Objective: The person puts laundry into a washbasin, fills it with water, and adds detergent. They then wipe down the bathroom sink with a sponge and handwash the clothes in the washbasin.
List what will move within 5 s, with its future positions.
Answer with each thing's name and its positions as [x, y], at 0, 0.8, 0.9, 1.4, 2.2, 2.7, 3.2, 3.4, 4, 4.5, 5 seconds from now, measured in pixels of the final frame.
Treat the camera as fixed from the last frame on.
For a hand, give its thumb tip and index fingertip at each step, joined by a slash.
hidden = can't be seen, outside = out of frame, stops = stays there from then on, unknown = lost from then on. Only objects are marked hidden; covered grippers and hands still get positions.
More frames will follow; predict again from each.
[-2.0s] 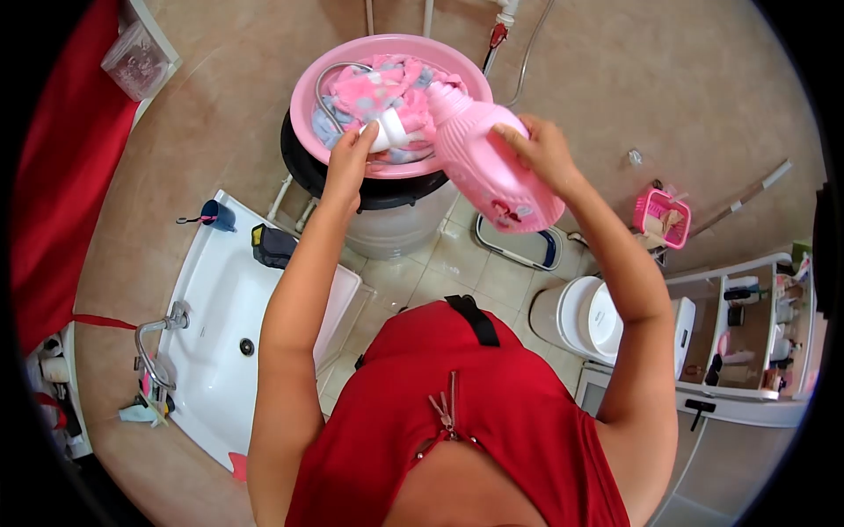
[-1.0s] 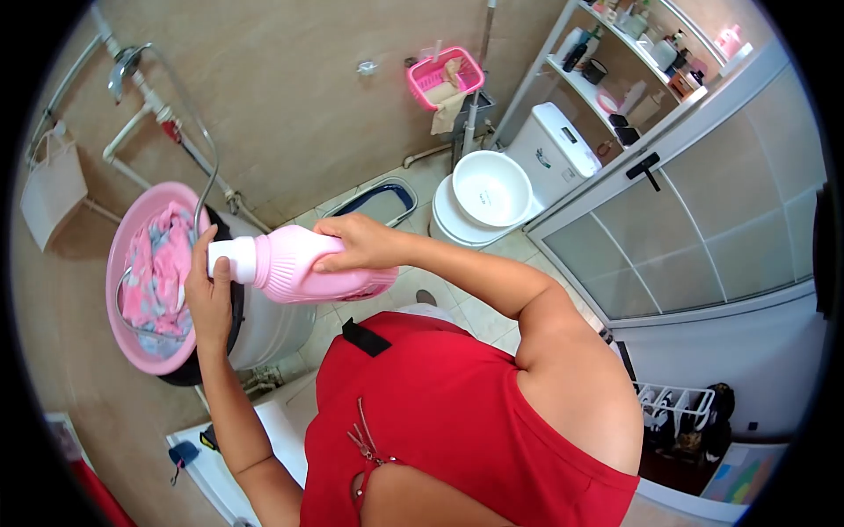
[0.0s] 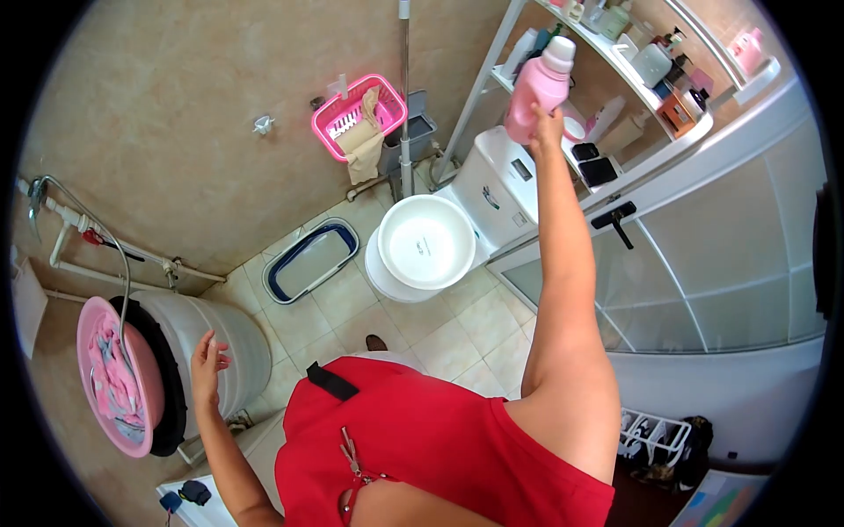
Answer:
pink detergent bottle: [538, 97] [557, 89] stops
white bottle cap: [559, 54] [581, 55] [582, 54] [578, 54] [578, 54] hidden hidden hidden hidden hidden hidden
dark grey and yellow cleaning cloth: [195, 491] [195, 491] [195, 491] [195, 491] [197, 491] [220, 485] [258, 523] outside outside [267, 526] outside
left hand: [213, 340]/[214, 331] [215, 362]/[216, 360] [215, 364]/[216, 362] [224, 398]/[225, 397] [192, 482]/[181, 490] [234, 484]/[222, 480] [266, 520]/[257, 521] outside outside outside outside
right hand: [531, 103]/[541, 96] [559, 98]/[567, 96] [559, 99]/[567, 98] [468, 178]/[486, 165] [382, 331]/[386, 321] [370, 398]/[374, 388] [323, 392]/[320, 382] [332, 386]/[328, 379] [265, 516]/[276, 516] [278, 512]/[264, 523] outside

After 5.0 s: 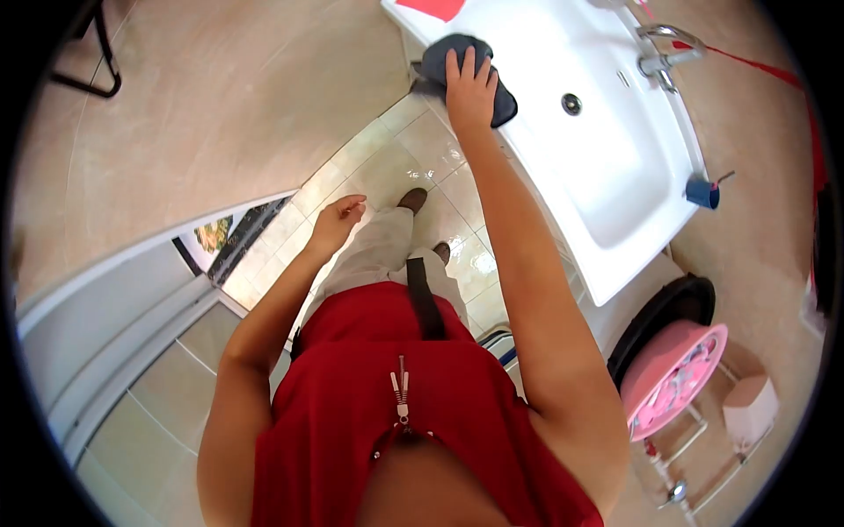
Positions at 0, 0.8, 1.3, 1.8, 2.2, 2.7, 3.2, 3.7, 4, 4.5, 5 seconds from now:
dark grey and yellow cleaning cloth: [464, 79] [560, 305] [465, 358] [449, 328] [479, 147] [447, 38] [548, 114] outside outside [564, 87] [632, 41]
coral red ribbed sponge: [433, 7] [433, 7] [433, 7] [433, 7] [433, 7] [433, 7] outside [334, 90] [358, 66] outside outside
left hand: [362, 209]/[363, 201] [385, 268]/[385, 258] [466, 303]/[473, 272] [471, 287]/[489, 255] [353, 201]/[362, 193] [425, 30]/[425, 14] outside [329, 97]/[329, 98] [351, 76]/[349, 78] outside [444, 12]/outside
right hand: [457, 77]/[454, 52] [582, 281]/[585, 262] [549, 315]/[532, 283] [509, 241]/[517, 209] [495, 160]/[501, 119] [460, 105]/[459, 65] [533, 157]/[552, 142] outside [401, 41]/[392, 29] [515, 169]/[507, 157] [597, 34]/[604, 23]

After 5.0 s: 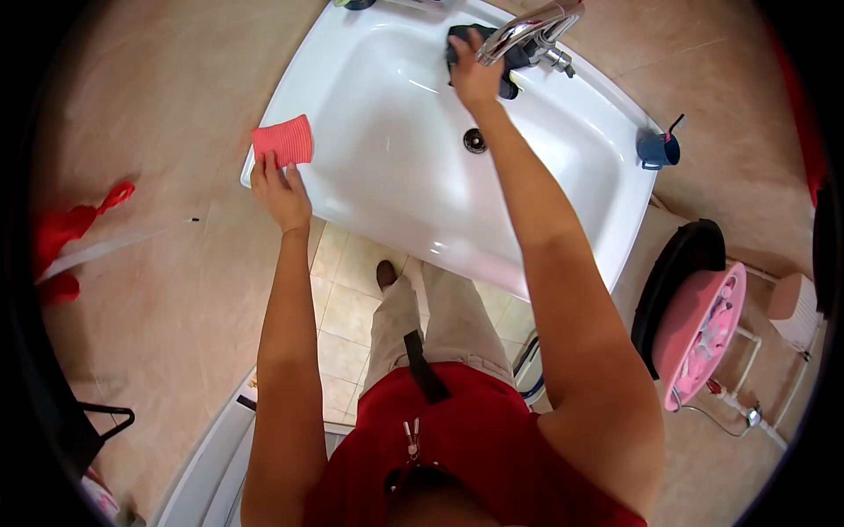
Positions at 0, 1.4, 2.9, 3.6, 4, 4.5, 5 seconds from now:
dark grey and yellow cleaning cloth: [485, 58] [349, 120] [377, 58] [428, 78] [403, 142] [361, 52] [340, 86]
right hand: [453, 58]/[454, 39] [333, 146]/[335, 108] [381, 59]/[365, 34] [413, 86]/[394, 62] [388, 153]/[372, 137] [347, 68]/[344, 41] [315, 63]/[311, 41]

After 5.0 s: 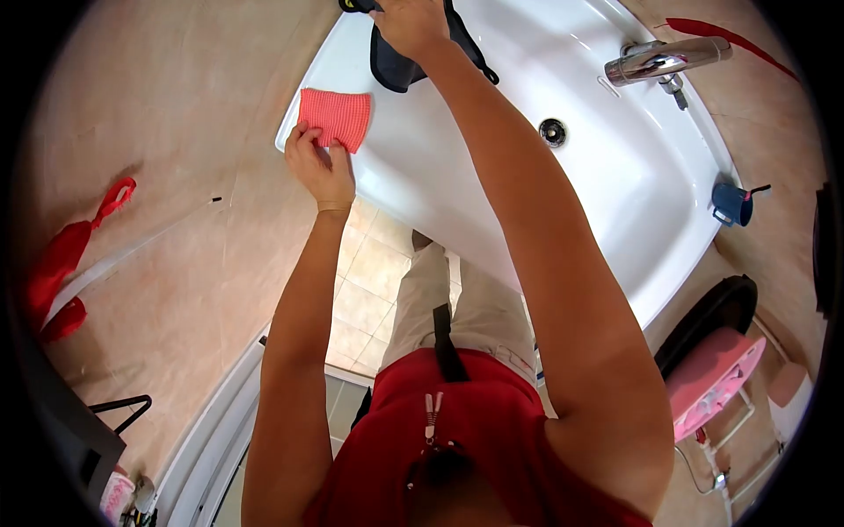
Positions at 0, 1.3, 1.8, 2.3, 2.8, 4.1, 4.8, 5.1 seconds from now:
dark grey and yellow cleaning cloth: [406, 46] [395, 189] [432, 217] [617, 341] [637, 313] [455, 157] [592, 179] [558, 212]
coral red ribbed sponge: [334, 119] [342, 63] stops
left hand: [335, 141]/[320, 128] [325, 246]/[316, 229] [330, 235]/[323, 216] [409, 214]/[410, 197] [426, 180]/[414, 160] [421, 185]/[415, 159] stops
right hand: [378, 14]/outside [359, 214]/[336, 199] [409, 243]/[384, 223] [617, 348]/[630, 337] [620, 301]/[654, 294] [429, 166]/[420, 146] [595, 187]/[601, 176] [536, 231]/[559, 214]

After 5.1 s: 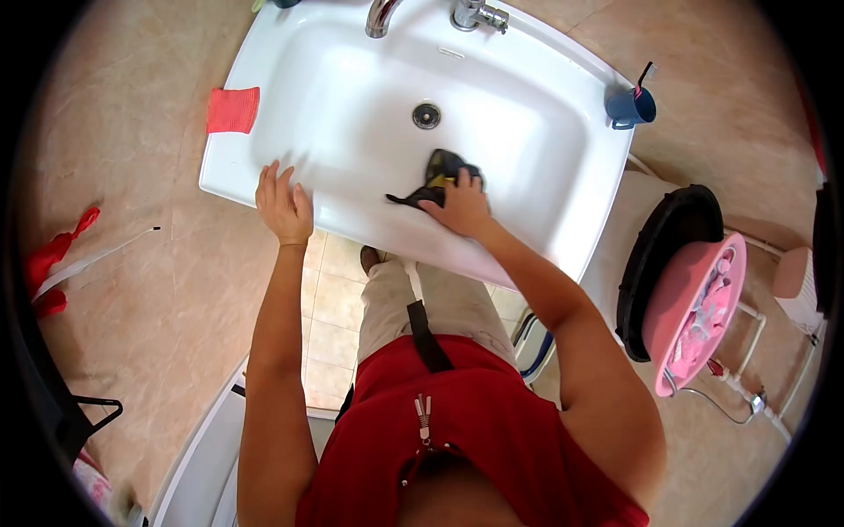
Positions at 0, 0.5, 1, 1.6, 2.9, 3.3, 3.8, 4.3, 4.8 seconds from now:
dark grey and yellow cleaning cloth: [446, 180] [419, 46] [520, 135] [431, 36] [579, 218] [592, 200] [613, 129] [512, 54] [603, 124]
blue cup with toothbrush: [630, 107] [630, 107] [630, 107] [630, 107] [630, 107] [630, 104] [577, 97] [457, 147] [447, 138]
right hand: [426, 204]/[450, 184] [407, 70]/[402, 59] [518, 137]/[513, 129] [439, 56]/[424, 44] [573, 245]/[583, 221] [571, 209]/[593, 187] [595, 134]/[614, 118] [508, 61]/[497, 42] [599, 138]/[606, 119]

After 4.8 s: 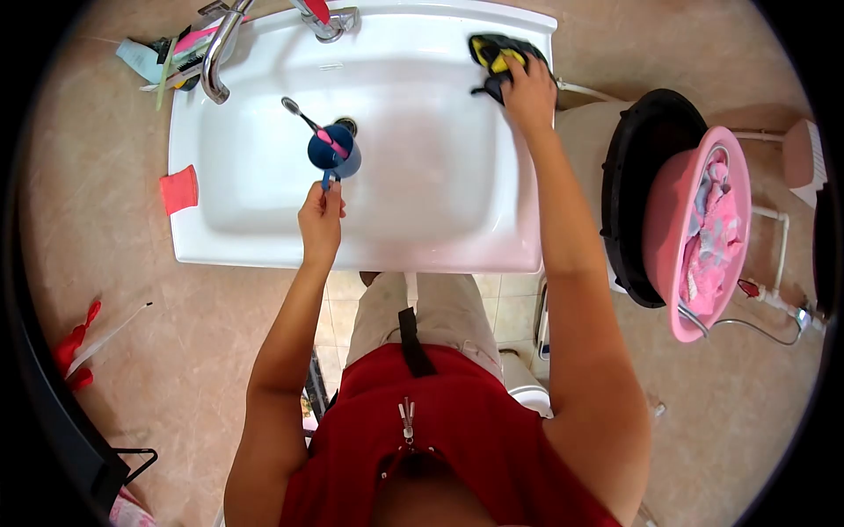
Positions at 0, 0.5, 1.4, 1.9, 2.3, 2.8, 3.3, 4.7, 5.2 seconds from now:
dark grey and yellow cleaning cloth: [506, 65] [405, 22] [471, 38] [512, 50] [486, 230] [510, 223] [505, 135] [313, 241] [402, 269]
blue cup with toothbrush: [334, 150] [314, 177] [320, 177] [324, 177] [386, 131] [517, 65] hidden [492, 53] [492, 53]
left hand: [336, 184]/[341, 194] [317, 208]/[322, 223] [319, 208]/[323, 220] [321, 208]/[324, 221] [375, 165]/[371, 175] [508, 63]/[492, 66] [501, 55]/[489, 49] [233, 228]/[229, 218] [233, 302]/[228, 291]
right hand: [508, 81]/[508, 58] [423, 45]/[408, 23] [479, 51]/[463, 35] [527, 63]/[514, 43] [504, 253]/[493, 239] [523, 248]/[514, 226] [515, 149]/[502, 131] [306, 252]/[305, 238] [423, 293]/[412, 288]

